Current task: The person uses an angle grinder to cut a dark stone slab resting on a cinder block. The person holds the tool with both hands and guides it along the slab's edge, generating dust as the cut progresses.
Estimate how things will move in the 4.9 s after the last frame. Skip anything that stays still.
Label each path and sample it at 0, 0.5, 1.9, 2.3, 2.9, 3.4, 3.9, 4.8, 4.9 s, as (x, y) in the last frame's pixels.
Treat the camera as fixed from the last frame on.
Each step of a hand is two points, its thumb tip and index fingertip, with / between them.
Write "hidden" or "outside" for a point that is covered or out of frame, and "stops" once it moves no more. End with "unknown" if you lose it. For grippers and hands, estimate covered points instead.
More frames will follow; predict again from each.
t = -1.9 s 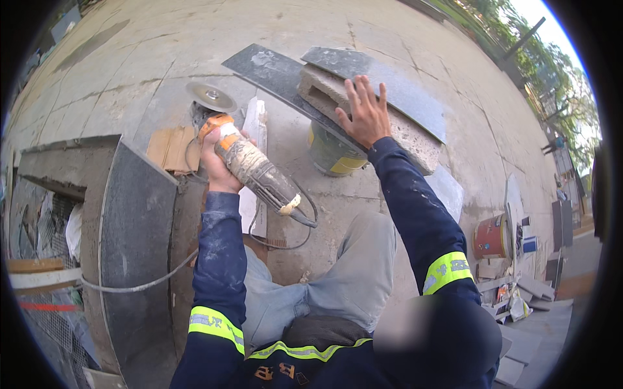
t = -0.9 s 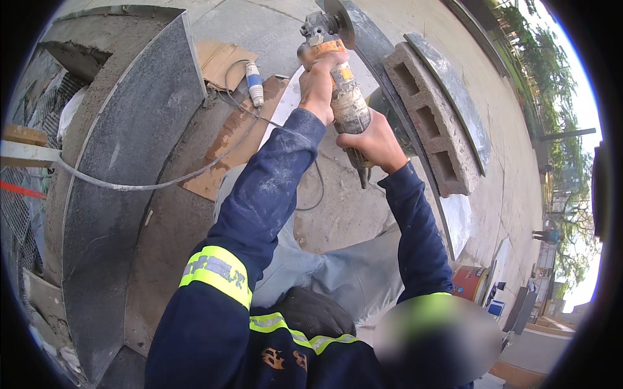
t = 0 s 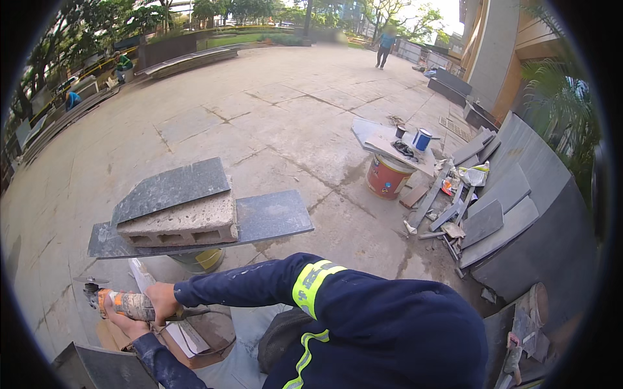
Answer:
orange and grey angle grinder: (127, 305) (133, 299) (172, 281) (172, 279) (174, 276) (169, 276) (171, 278) stops
left hand: (104, 297)/(113, 293) (110, 296)/(115, 291) (152, 278)/(159, 271) (153, 276)/(160, 270) (156, 274)/(165, 267) (152, 274)/(162, 266) (153, 276)/(164, 268) stops
right hand: (165, 326)/(158, 307) (170, 313)/(161, 295) (198, 294)/(193, 275) (198, 293)/(194, 273) (200, 290)/(196, 270) (194, 289)/(192, 270) (197, 292)/(196, 274) stops

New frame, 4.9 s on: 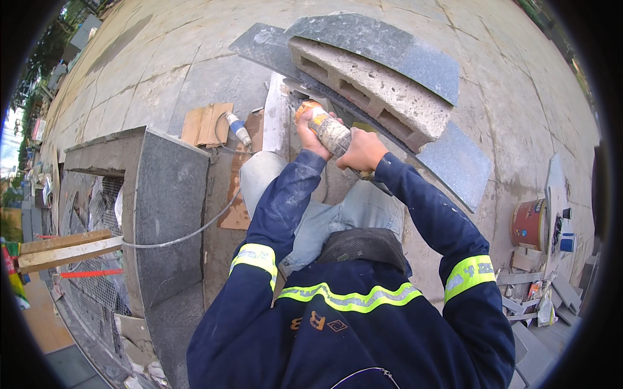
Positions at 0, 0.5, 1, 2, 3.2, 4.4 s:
orange and grey angle grinder: (325, 126) (320, 120) (322, 126) (327, 128) (338, 132) (322, 123)
left hand: (306, 110)/(325, 112) (302, 104)/(320, 106) (304, 109)/(321, 110) (311, 111)/(326, 113) (323, 116)/(336, 115) (304, 107)/(322, 108)

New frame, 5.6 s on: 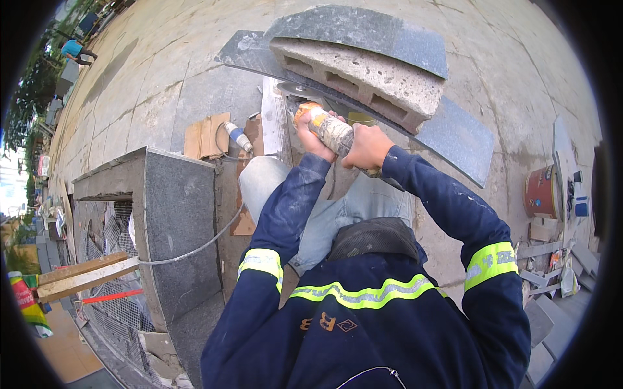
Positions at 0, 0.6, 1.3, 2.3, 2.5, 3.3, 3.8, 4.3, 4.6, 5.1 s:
orange and grey angle grinder: (326, 126) (318, 119) (323, 124) (323, 124) (320, 119) (327, 126) (337, 134) (326, 125) (321, 120) (327, 124)
left hand: (307, 112)/(324, 112) (296, 104)/(313, 103) (302, 109)/(320, 108) (303, 110)/(320, 108) (300, 107)/(317, 106) (307, 112)/(326, 111) (316, 118)/(335, 118) (306, 110)/(324, 109) (301, 105)/(321, 105) (305, 110)/(324, 109)
right hand: (349, 165)/(360, 141) (338, 154)/(351, 135) (344, 159)/(355, 138) (346, 159)/(357, 136) (342, 153)/(353, 133) (349, 161)/(359, 138) (359, 170)/(370, 146) (350, 159)/(358, 136) (342, 153)/(353, 132) (349, 159)/(358, 136)

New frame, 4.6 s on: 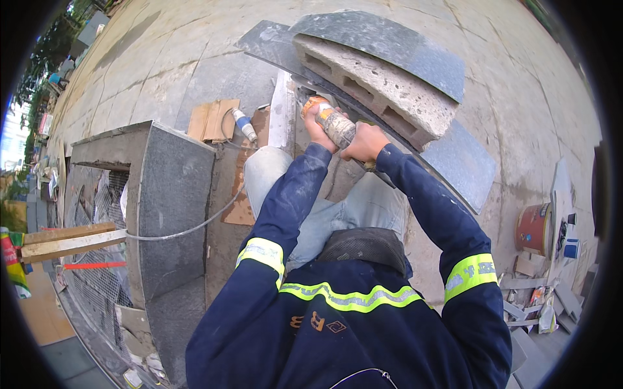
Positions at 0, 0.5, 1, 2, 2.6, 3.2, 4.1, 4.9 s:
orange and grey angle grinder: (331, 123) (336, 127) (342, 135) (333, 123) (339, 131) (348, 140) (334, 123) (346, 138)
left hand: (314, 105)/(333, 108) (317, 110)/(335, 112) (324, 117)/(341, 121) (315, 105)/(334, 108) (321, 112)/(336, 113) (331, 122)/(346, 122) (315, 105)/(336, 109) (329, 119)/(344, 121)
right hand: (346, 157)/(360, 139) (352, 165)/(364, 144) (357, 174)/(371, 152) (348, 159)/(362, 141) (355, 168)/(368, 147) (366, 180)/(380, 158) (348, 160)/(361, 142) (363, 178)/(377, 157)

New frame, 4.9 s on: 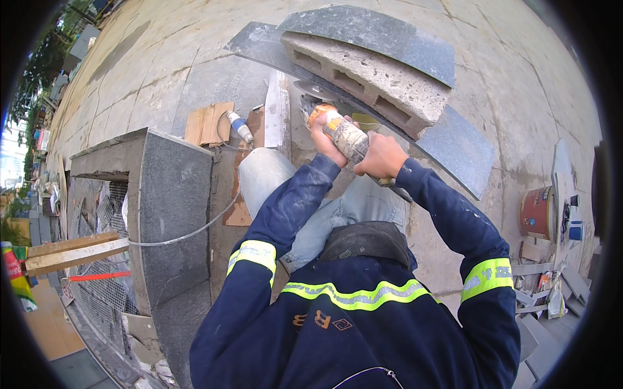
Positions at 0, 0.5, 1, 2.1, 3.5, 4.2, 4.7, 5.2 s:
orange and grey angle grinder: (341, 131) (341, 131) (329, 119) (345, 134) (337, 127) (347, 135) (347, 133) (335, 123)
left hand: (322, 114)/(337, 115) (322, 113)/(339, 114) (309, 102)/(330, 104) (326, 117)/(343, 117) (318, 111)/(335, 111) (328, 119)/(345, 119) (327, 117)/(344, 118) (314, 105)/(335, 108)
right hand: (360, 170)/(373, 148) (360, 169)/(373, 147) (347, 154)/(359, 136) (364, 175)/(378, 151) (357, 164)/(370, 142) (366, 175)/(380, 153) (367, 173)/(379, 152) (354, 158)/(366, 141)

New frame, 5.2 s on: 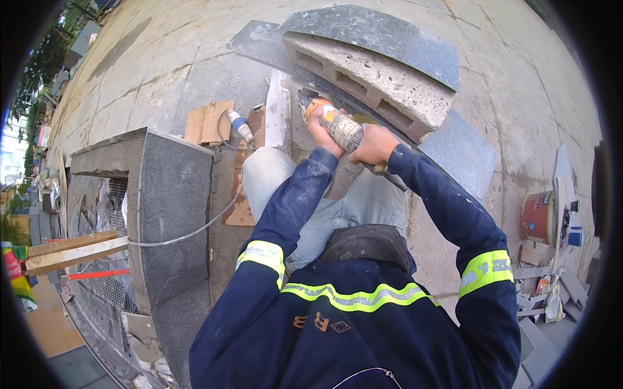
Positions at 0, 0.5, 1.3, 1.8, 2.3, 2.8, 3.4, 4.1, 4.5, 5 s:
orange and grey angle grinder: (337, 124) (340, 128) (351, 139) (356, 141) (344, 131) (339, 125) (351, 137) (355, 139) (343, 129) (347, 133)
left hand: (317, 106)/(338, 110) (320, 110)/(340, 112) (332, 122)/(348, 122) (336, 122)/(352, 123) (325, 114)/(344, 116) (319, 108)/(340, 112) (332, 120)/(348, 121) (336, 121)/(352, 122) (323, 111)/(343, 113) (328, 115)/(344, 116)
right hand: (355, 160)/(368, 144) (357, 165)/(370, 145) (369, 180)/(383, 158) (373, 183)/(387, 159) (364, 171)/(377, 151) (356, 163)/(369, 146) (370, 178)/(383, 156) (374, 181)/(387, 160) (361, 166)/(374, 148) (366, 171)/(378, 151)

